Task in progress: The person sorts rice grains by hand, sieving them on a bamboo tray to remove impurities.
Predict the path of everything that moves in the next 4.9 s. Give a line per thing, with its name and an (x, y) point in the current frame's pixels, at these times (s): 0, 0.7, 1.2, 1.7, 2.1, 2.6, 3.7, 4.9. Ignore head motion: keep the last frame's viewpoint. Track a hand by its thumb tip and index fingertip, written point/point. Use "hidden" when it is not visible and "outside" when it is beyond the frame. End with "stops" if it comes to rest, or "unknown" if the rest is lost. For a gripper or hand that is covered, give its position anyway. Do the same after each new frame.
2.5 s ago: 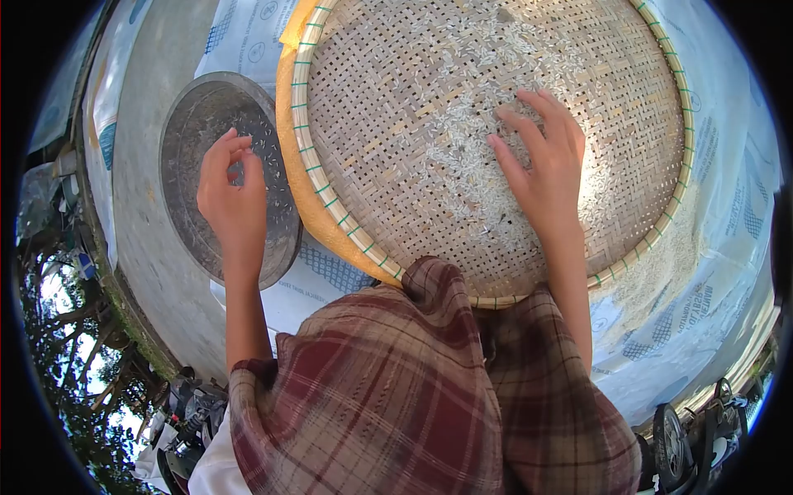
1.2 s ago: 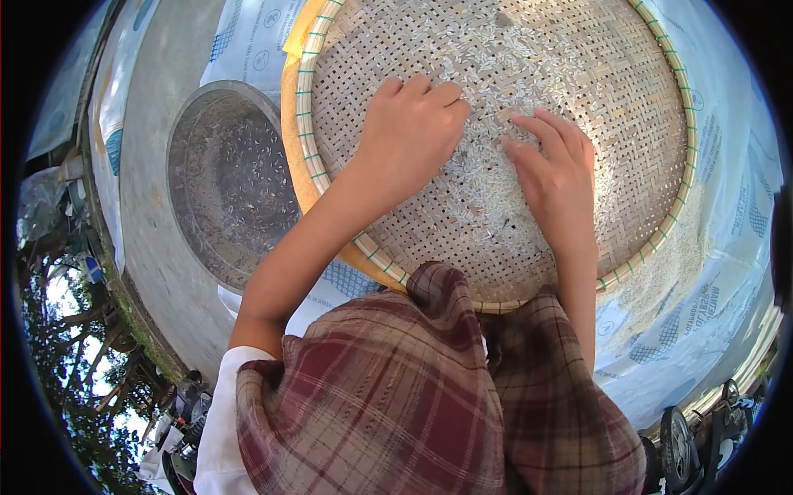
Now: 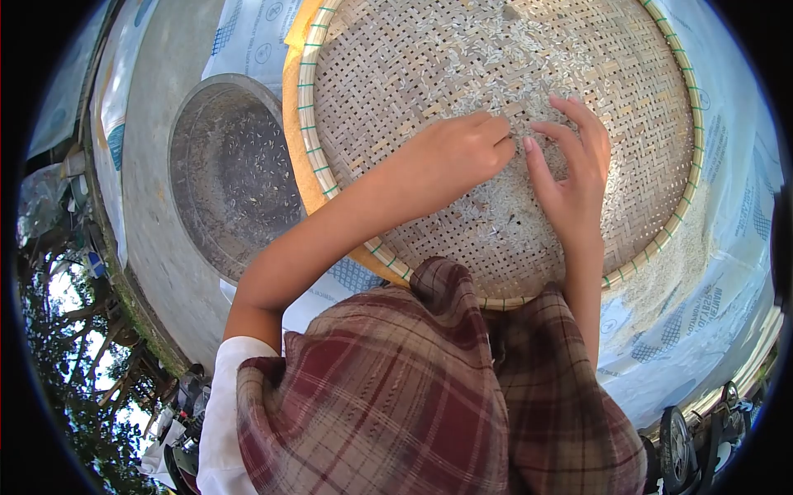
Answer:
pinch of rice husks: hidden (470, 135) (268, 135) hidden hidden hidden hidden hidden
left hand: (489, 160)/(499, 147) (459, 134)/(472, 133) (259, 139)/(264, 127) (391, 144)/(393, 131) (476, 165)/(485, 154) (483, 155)/(487, 143) (483, 159)/(485, 150) (491, 144)/(495, 131)

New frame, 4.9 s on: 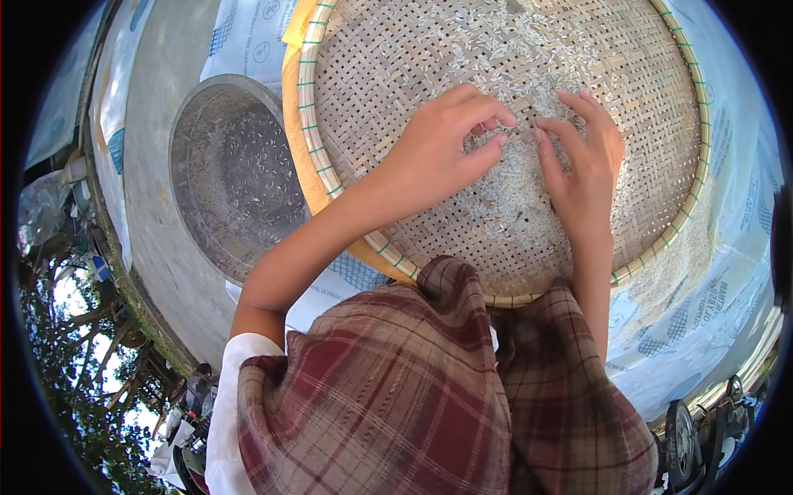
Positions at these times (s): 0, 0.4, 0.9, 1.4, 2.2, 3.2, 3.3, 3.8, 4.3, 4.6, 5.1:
left hand: (498, 141)/(502, 128) (499, 147)/(503, 140) (506, 150)/(516, 138) (501, 160)/(505, 153) (324, 127)/(339, 125) (247, 167)/(235, 150) (278, 149)/(268, 127) (510, 138)/(519, 128) (492, 112)/(490, 109) (465, 148)/(477, 138) (494, 200)/(501, 185)
right hand: (543, 136)/(547, 127) (547, 136)/(548, 125) (546, 137)/(549, 128) (545, 141)/(542, 128) (536, 140)/(539, 131) (536, 138)/(540, 129) (537, 138)/(539, 123) (548, 136)/(558, 112) (542, 171)/(547, 139) (530, 175)/(532, 156) (533, 199)/(533, 183)

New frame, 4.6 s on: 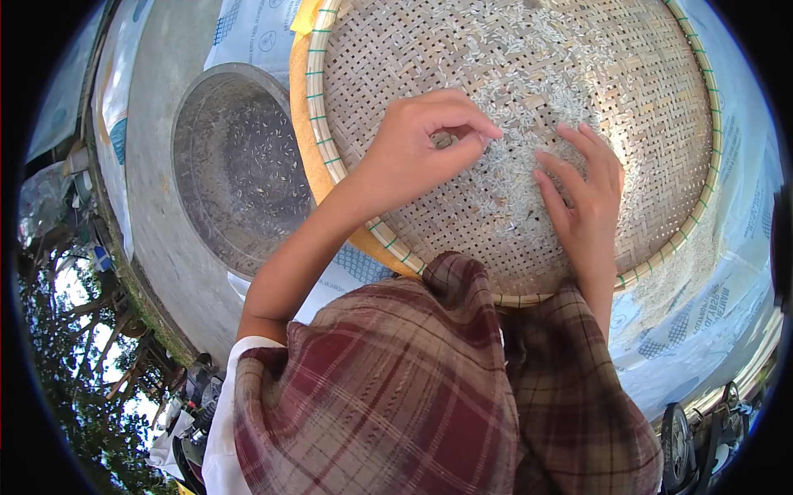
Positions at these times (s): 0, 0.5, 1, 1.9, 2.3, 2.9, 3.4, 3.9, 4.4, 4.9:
left hand: (480, 144)/(492, 135) (506, 198)/(514, 184) (501, 192)/(500, 181) (469, 168)/(469, 177) (516, 156)/(529, 164) (376, 138)/(390, 141) (263, 175)/(253, 163) (491, 210)/(495, 201) (493, 208)/(502, 200) (484, 225)/(494, 218)
right hand: (543, 175)/(546, 155) (545, 198)/(546, 183) (544, 195)/(544, 184) (580, 170)/(578, 174) (514, 175)/(515, 166) (597, 185)/(607, 153) (586, 201)/(597, 179) (541, 226)/(537, 210) stops

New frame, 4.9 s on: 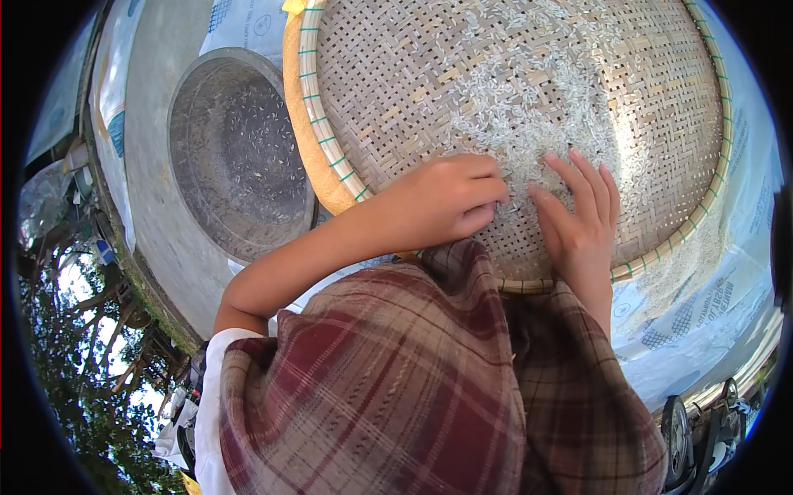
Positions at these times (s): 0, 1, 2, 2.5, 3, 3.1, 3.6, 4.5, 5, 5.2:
left hand: (487, 205)/(497, 199) (482, 209)/(499, 194) (500, 204)/(511, 195) (501, 205)/(507, 195) (501, 207)/(512, 195) (501, 200)/(502, 190) (496, 165)/(500, 157) (480, 168)/(496, 158) (480, 164)/(495, 150) (482, 173)/(494, 158)
right hand: (548, 206)/(540, 192) (563, 201)/(564, 190) (568, 195)/(567, 183) (568, 193)/(569, 180) (567, 191)/(569, 181) (569, 192)/(568, 181) (545, 181)/(546, 169) (567, 167)/(570, 157) stops

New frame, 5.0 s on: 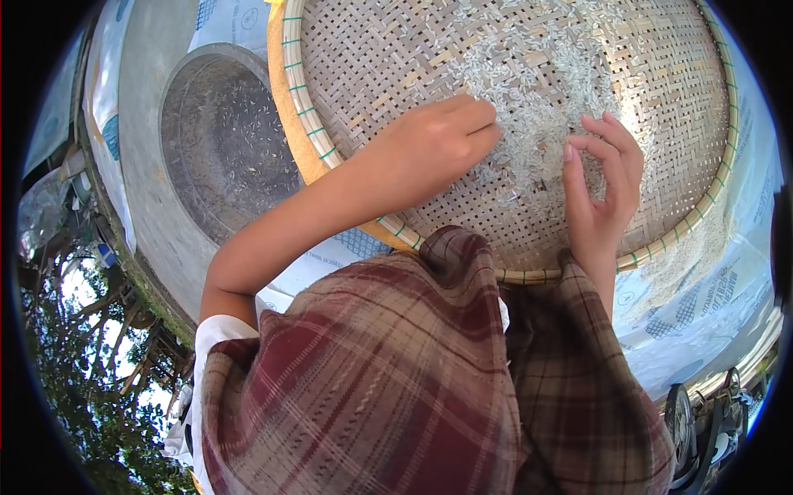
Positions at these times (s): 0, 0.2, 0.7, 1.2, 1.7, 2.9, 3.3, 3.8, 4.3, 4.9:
left hand: (476, 151)/(492, 135) (479, 160)/(491, 144) (501, 159)/(501, 158) (502, 94)/(535, 113) (303, 54)/(341, 48) (487, 190)/(496, 182) (495, 188)/(504, 176) (416, 83)/(440, 88) (452, 82)/(451, 78) (468, 97)/(475, 81)
right hand: (570, 152)/(573, 141) (569, 151)/(572, 140) (567, 152)/(569, 141) (528, 152)/(520, 133) (624, 156)/(630, 110) (530, 198)/(531, 195) (525, 202)/(527, 179) (518, 135)/(523, 101) (515, 112)/(511, 63) (498, 132)/(490, 79)

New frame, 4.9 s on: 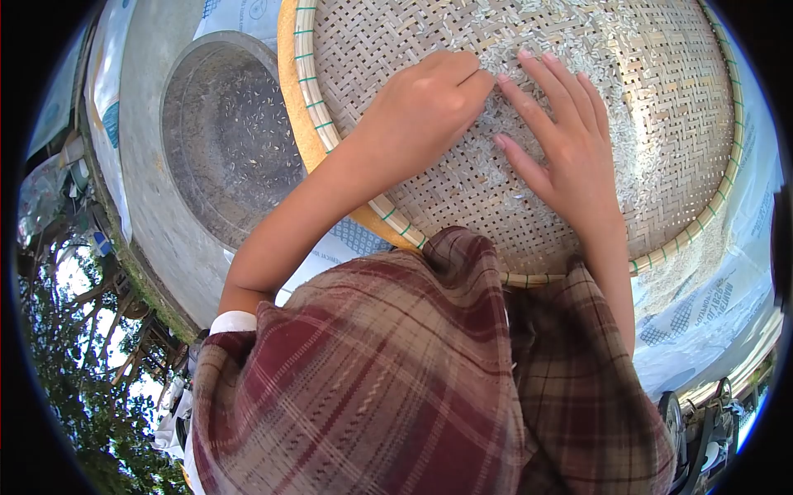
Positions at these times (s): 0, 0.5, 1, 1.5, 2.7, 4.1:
pinch of rice husks: hidden (449, 59) (254, 96) hidden hidden hidden
left hand: (482, 98)/(490, 83) (438, 54)/(450, 59) (246, 97)/(249, 99) (271, 135)/(273, 129) (463, 56)/(461, 24) outside
right hand: (509, 135)/(505, 81) (512, 131)/(511, 80) (520, 123)/(523, 76) (544, 104)/(561, 58) (569, 167)/(569, 112) (606, 66)/(620, 26)

